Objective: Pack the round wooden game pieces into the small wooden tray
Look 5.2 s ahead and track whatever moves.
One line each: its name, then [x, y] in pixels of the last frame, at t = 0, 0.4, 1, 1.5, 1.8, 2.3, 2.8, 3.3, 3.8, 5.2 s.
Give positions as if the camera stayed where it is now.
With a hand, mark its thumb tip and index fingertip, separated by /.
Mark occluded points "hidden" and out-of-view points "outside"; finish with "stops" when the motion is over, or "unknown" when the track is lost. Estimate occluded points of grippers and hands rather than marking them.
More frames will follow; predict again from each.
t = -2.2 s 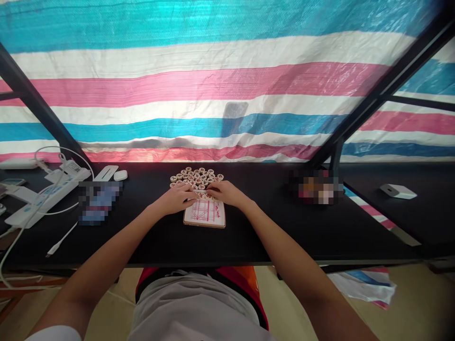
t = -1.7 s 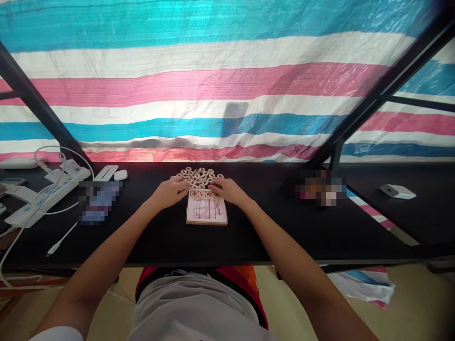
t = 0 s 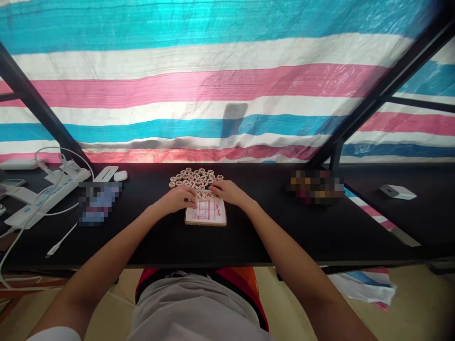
round wooden game piece: hidden hidden [172, 186] [199, 201] stops
round wooden game piece: hidden hidden hidden hidden hidden hidden [179, 188] [177, 187] [202, 201] [202, 201]
left hand: [196, 204]/[195, 205] [184, 186]/[183, 188] [175, 188]/[172, 188] [202, 207]/[202, 208] [199, 202]/[198, 203] [179, 188]/[180, 188] [181, 192]/[179, 190] [181, 188]/[178, 190] [205, 210]/[205, 211] [195, 207]/[195, 191]
right hand: [210, 188]/[210, 192] [211, 188]/[211, 192] [211, 191]/[212, 194] [210, 190]/[212, 193] [210, 191]/[212, 194] [210, 191]/[211, 193] [210, 191]/[211, 194] [210, 191]/[211, 193] [210, 191]/[211, 194] [204, 192]/[199, 188]

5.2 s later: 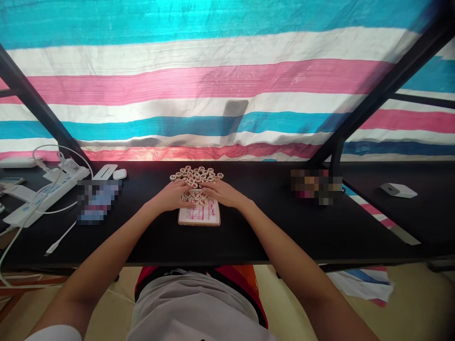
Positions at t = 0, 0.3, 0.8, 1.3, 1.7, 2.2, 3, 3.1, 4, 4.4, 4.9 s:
round wooden game piece: hidden hidden [216, 186] [213, 186] [210, 197] stops
round wooden game piece: hidden hidden hidden hidden hidden hidden [176, 188] [176, 188] [184, 203] [188, 203] [188, 203]
left hand: [195, 206]/[195, 189] [196, 205]/[195, 188] [197, 204]/[194, 189] [196, 203]/[193, 188] [195, 202]/[193, 189] [184, 184]/[188, 182] [180, 190]/[182, 189] [179, 191]/[179, 190] [191, 205]/[187, 205] [177, 185]/[179, 182] [177, 189]/[175, 191]
right hand: [204, 190]/[199, 187] [215, 185]/[208, 187] [217, 189]/[211, 186] [212, 191]/[210, 185] [208, 203]/[209, 198] [207, 188]/[208, 188] [210, 187]/[210, 191] stops

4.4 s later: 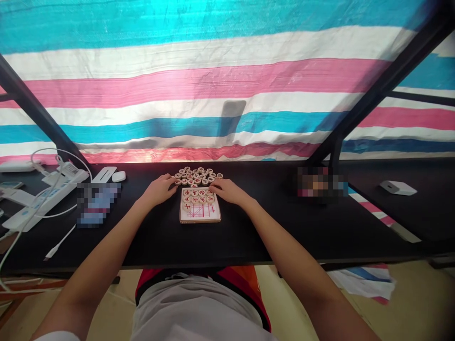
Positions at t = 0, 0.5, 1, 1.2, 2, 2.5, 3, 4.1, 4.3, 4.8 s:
round wooden game piece: hidden hidden [177, 188] [176, 188] [199, 203] stops
left hand: [177, 186]/[178, 182] [176, 190]/[175, 192] [178, 191]/[181, 185] [177, 190]/[180, 187] [202, 207]/[201, 206] [200, 207]/[198, 207] [186, 188]/[191, 186] [188, 186]/[192, 187] [188, 187]/[192, 187] [180, 184]/[188, 182]

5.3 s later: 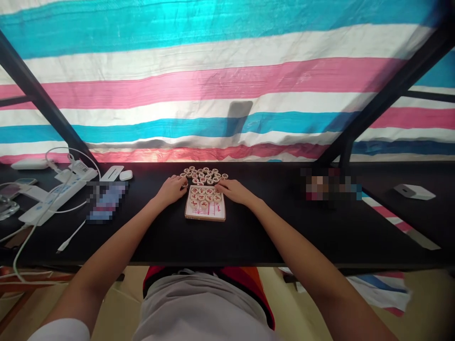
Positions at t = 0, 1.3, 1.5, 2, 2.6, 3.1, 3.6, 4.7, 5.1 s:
round wooden game piece: [183, 187] [204, 204] [207, 202] stops
round wooden game piece: hidden hidden hidden hidden [183, 187] [199, 192] [215, 202] [219, 203] [219, 203]
left hand: [186, 188]/[187, 187] [200, 208]/[209, 206] [203, 209]/[210, 196] [185, 186]/[193, 182] [186, 189]/[188, 189] [204, 195]/[203, 195] [212, 208]/[217, 208] [186, 188]/[187, 187] [188, 193]/[192, 184]

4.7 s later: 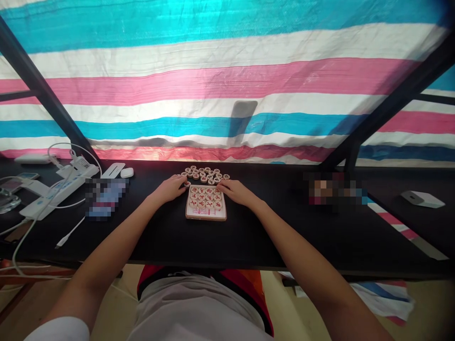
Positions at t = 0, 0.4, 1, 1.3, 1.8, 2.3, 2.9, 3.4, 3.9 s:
round wooden game piece: [185, 186] [185, 187] [194, 211] stops
round wooden game piece: hidden hidden [224, 180] [225, 181] [218, 189] [204, 210] stops
round wooden game piece: hidden hidden hidden hidden hidden hidden hidden [193, 177] [184, 186]
left hand: [185, 187]/[187, 186] [188, 192]/[192, 183] [198, 217]/[199, 212] [201, 215]/[201, 213] [202, 210]/[190, 215] [196, 193]/[199, 191] [194, 192]/[199, 187] [189, 184]/[196, 175] [185, 190]/[186, 188]
right hand: [218, 186]/[216, 190] [218, 187]/[216, 190] [224, 184]/[222, 184] [224, 186]/[224, 186] [218, 194]/[215, 190] [205, 215]/[205, 213] [215, 185]/[212, 186] [217, 187]/[215, 188] [218, 187]/[216, 189]

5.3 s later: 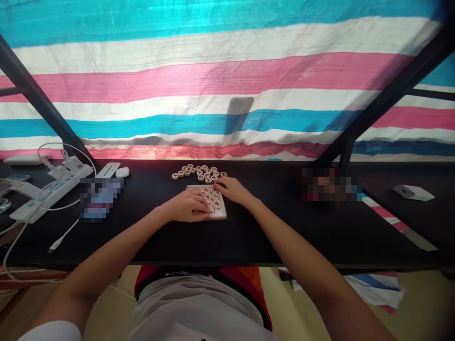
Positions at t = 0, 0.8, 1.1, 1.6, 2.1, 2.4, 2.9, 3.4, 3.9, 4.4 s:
round wooden game piece: hidden [200, 177] [200, 177] [184, 186] [183, 183] [213, 202] [216, 208] stops
left hand: [209, 217]/[210, 217] [194, 186]/[200, 184] [187, 184]/[197, 176] [183, 188]/[185, 187] [187, 185]/[184, 185] [213, 206]/[210, 206] [213, 216]/[220, 212] [212, 215]/[217, 213] [190, 184]/[193, 178] [192, 186]/[194, 184]

